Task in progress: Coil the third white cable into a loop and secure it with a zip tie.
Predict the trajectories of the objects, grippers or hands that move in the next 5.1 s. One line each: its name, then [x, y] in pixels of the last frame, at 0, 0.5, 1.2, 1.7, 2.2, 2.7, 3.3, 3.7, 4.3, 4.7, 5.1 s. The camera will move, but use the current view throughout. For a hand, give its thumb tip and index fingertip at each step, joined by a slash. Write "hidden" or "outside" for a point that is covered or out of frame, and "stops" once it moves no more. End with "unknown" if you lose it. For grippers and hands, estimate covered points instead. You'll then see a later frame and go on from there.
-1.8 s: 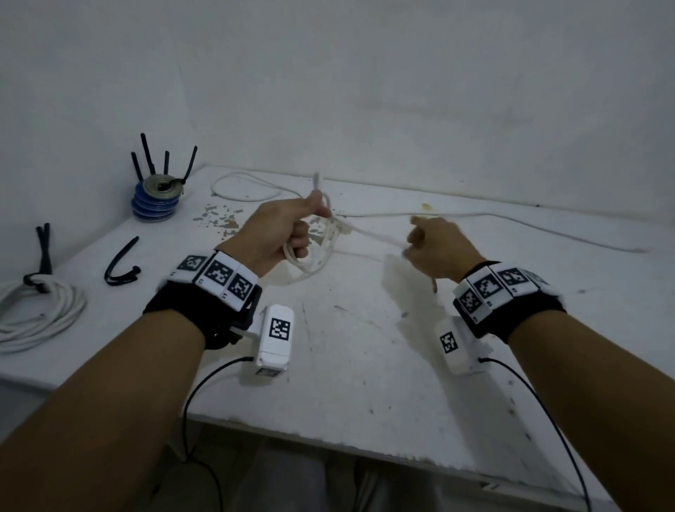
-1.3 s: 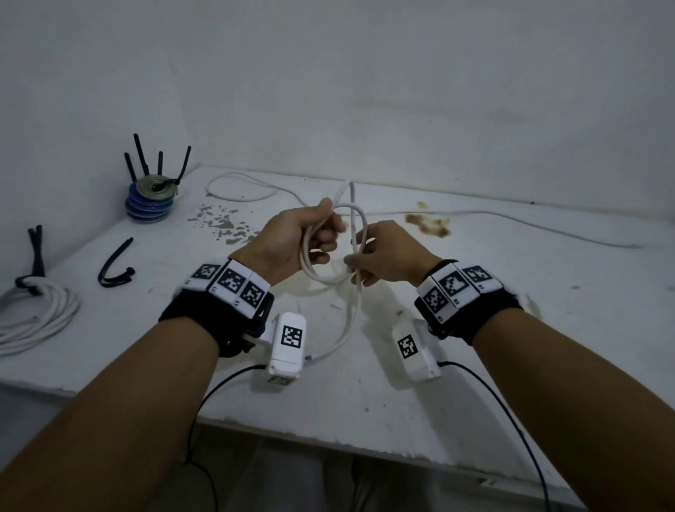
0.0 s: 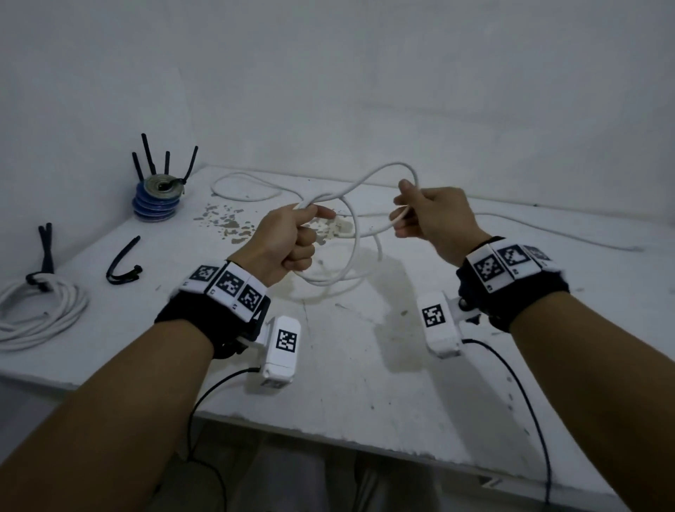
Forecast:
white cable: [343, 227] [346, 227] [315, 210] [315, 214] [317, 244] [259, 236] [304, 268] [303, 266] [318, 249] [327, 245] [322, 244]
left hand: [310, 210]/[331, 218] [324, 244]/[335, 254] [319, 230]/[320, 229] [324, 252]/[321, 245] [317, 214]/[318, 218] [253, 185]/[264, 219] [323, 213]/[325, 241] [317, 206]/[320, 240] [301, 189]/[316, 219] [302, 191]/[312, 221] [306, 195]/[312, 219]
right hand: [402, 181]/[396, 205] [382, 219]/[372, 229] [339, 262]/[331, 226] [322, 238]/[332, 231] [349, 246]/[342, 223] [422, 228]/[416, 223] [341, 243]/[336, 251] [355, 244]/[361, 247] [333, 247]/[337, 260] [335, 251]/[335, 245] [350, 255]/[356, 279]

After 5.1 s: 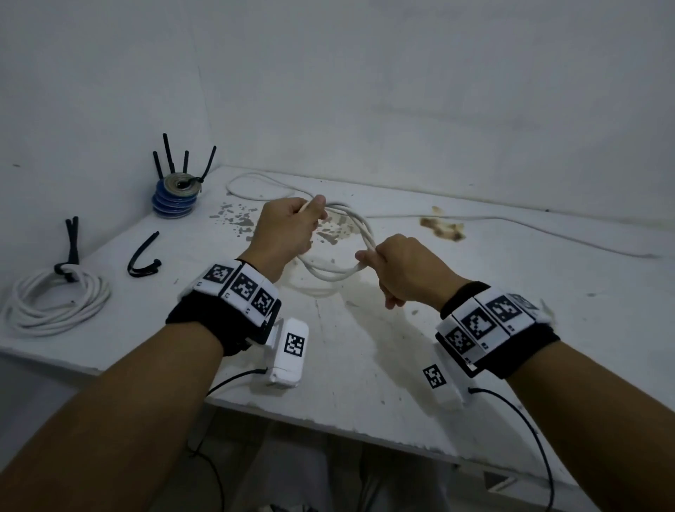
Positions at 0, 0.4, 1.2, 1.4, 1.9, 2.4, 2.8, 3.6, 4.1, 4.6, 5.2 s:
white cable: [335, 243] [344, 248] [382, 237] [374, 243] [359, 232] [356, 235] [376, 233] [385, 289] [380, 269] [384, 245] [383, 235]
left hand: [321, 194]/[326, 218] [335, 201]/[339, 222] [322, 230]/[342, 209] [347, 236]/[343, 203] [339, 223]/[339, 217] [339, 220]/[356, 212] [352, 214]/[362, 237] [360, 240]/[353, 265] [358, 225]/[355, 258] [347, 226]/[362, 232] [344, 231]/[362, 241]
right hand: [363, 254]/[367, 277] [364, 275]/[375, 245] [399, 204]/[389, 207] [405, 202]/[387, 218] [388, 197]/[364, 209] [390, 197]/[366, 207] [405, 190]/[387, 207] [385, 241]/[393, 270] [389, 218]/[387, 239] [412, 227]/[402, 227] [408, 220]/[398, 217]

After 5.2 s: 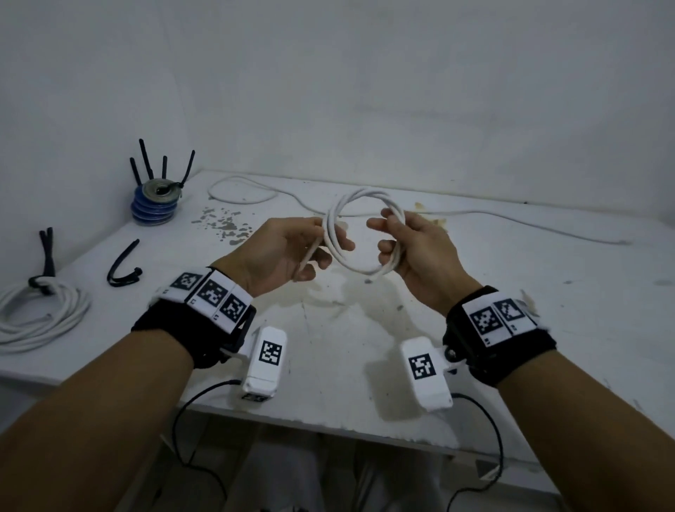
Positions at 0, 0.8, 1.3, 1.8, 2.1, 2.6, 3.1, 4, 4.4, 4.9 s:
white cable: [364, 233] [338, 242] [328, 285] [328, 250] [332, 265] [328, 274] [331, 272] [323, 292] [317, 283] [269, 298]
left hand: [325, 231]/[343, 240] [303, 216]/[319, 228] [335, 222]/[329, 257] [312, 198]/[308, 225] [314, 194]/[332, 230] [329, 220]/[332, 255] [324, 215]/[334, 242] [331, 226]/[328, 247] [302, 237]/[309, 248] [251, 243]/[255, 260]
right hand: [388, 218]/[379, 215] [375, 233]/[388, 264] [352, 241]/[385, 257] [367, 218]/[363, 253] [361, 222]/[346, 249] [384, 219]/[374, 224] [350, 211]/[334, 209] [325, 234]/[322, 236] [328, 226]/[329, 243] [263, 233]/[269, 245]

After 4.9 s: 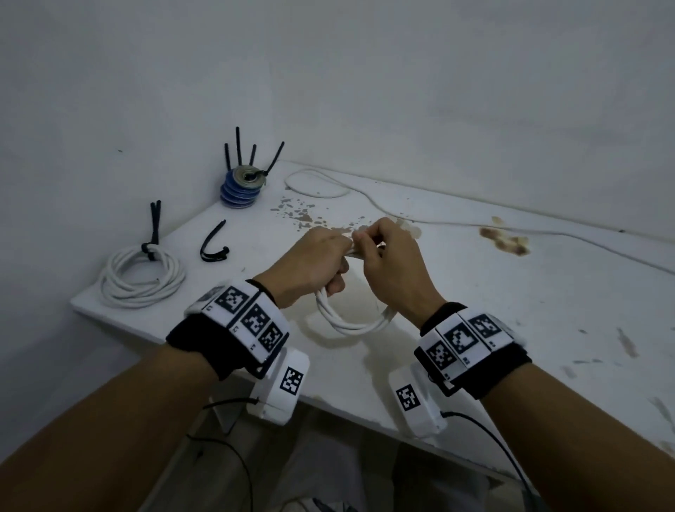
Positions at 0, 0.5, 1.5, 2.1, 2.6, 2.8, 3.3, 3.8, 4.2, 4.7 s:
white cable: [354, 296] [277, 264] [196, 248] [296, 246] [378, 269] [387, 276] [381, 276] [391, 273] [385, 285] [386, 297]
black zip tie: [205, 252] [207, 248] [212, 238] [324, 252] [392, 251] [394, 244] [402, 245] [417, 236] [406, 250] [406, 243]
left hand: [345, 239]/[349, 257] [261, 219]/[269, 218] [179, 192]/[195, 205] [285, 192]/[295, 204] [381, 221]/[383, 231] [391, 229]/[400, 235] [386, 224]/[395, 214] [401, 225]/[420, 222] [398, 234]/[415, 230] [400, 237]/[411, 248]
right hand: [357, 230]/[360, 244] [280, 199]/[284, 215] [234, 247]/[236, 251] [341, 264]/[333, 272] [415, 264]/[406, 271] [424, 259]/[416, 266] [427, 231]/[429, 204] [429, 223]/[422, 219] [414, 229]/[411, 231] [427, 209]/[422, 217]

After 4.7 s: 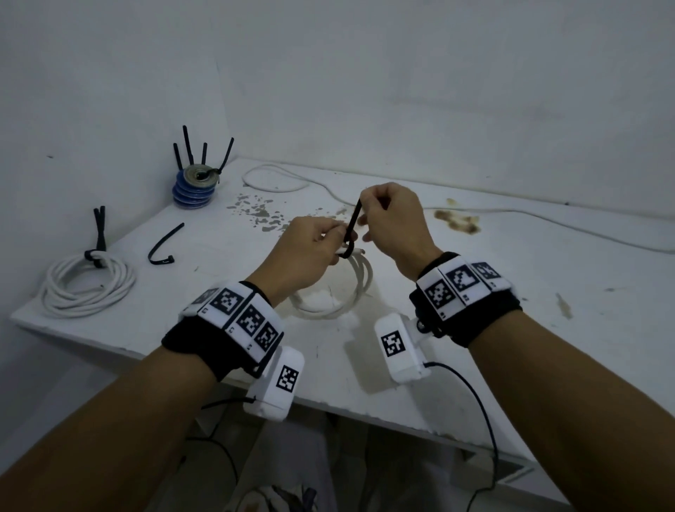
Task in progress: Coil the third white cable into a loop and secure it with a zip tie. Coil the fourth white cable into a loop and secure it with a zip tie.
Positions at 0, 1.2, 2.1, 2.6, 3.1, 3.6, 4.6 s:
white cable: [332, 283] [303, 279] outside [110, 257] stops
white cable: [350, 204] [350, 204] [350, 204] [350, 204] [350, 204] [310, 158] [405, 142]
black zip tie: [351, 229] [329, 210] [75, 236] [84, 234] [92, 232] stops
left hand: [340, 223]/[354, 233] [324, 220]/[326, 240] [41, 246]/[53, 258] [144, 210]/[134, 202] [286, 198]/[274, 192] [294, 197]/[277, 179] [275, 136]/[287, 132]
right hand: [365, 194]/[361, 202] [330, 190]/[325, 201] [123, 272]/[125, 277] [174, 241]/[191, 261] [320, 203]/[329, 199] [328, 188]/[326, 192] [494, 236]/[501, 255]

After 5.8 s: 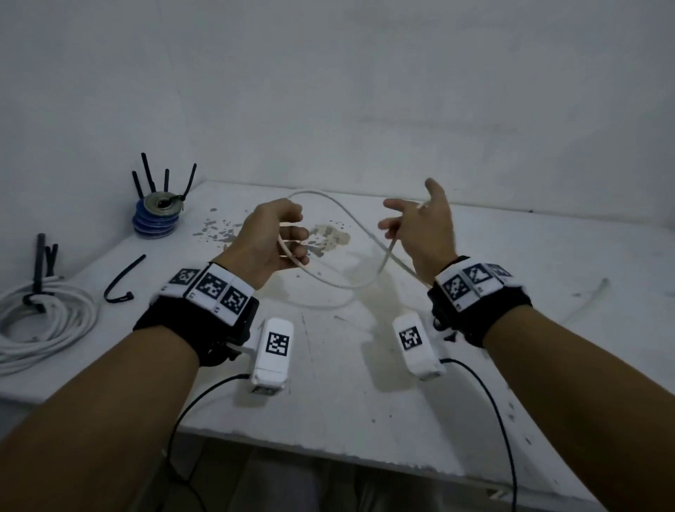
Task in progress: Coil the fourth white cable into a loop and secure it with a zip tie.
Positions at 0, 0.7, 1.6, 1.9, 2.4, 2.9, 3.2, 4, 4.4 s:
white cable: [353, 238] [333, 281] [332, 278] [333, 271] [345, 276] [334, 274] [335, 273] [338, 252] [329, 238]
left hand: [299, 211]/[300, 220] [295, 226]/[301, 231] [318, 229]/[309, 239] [292, 242]/[290, 250] [305, 250]/[317, 255] [337, 219]/[334, 236] [321, 209]/[327, 238] [340, 210]/[342, 225] [321, 192]/[332, 210]
right hand: [409, 212]/[429, 183] [363, 266]/[342, 266] [361, 299]/[347, 295] [374, 277]/[362, 288] [370, 247]/[367, 250] [365, 232]/[367, 257] [368, 234]/[362, 236] [385, 211]/[381, 222] [418, 220]/[420, 237]

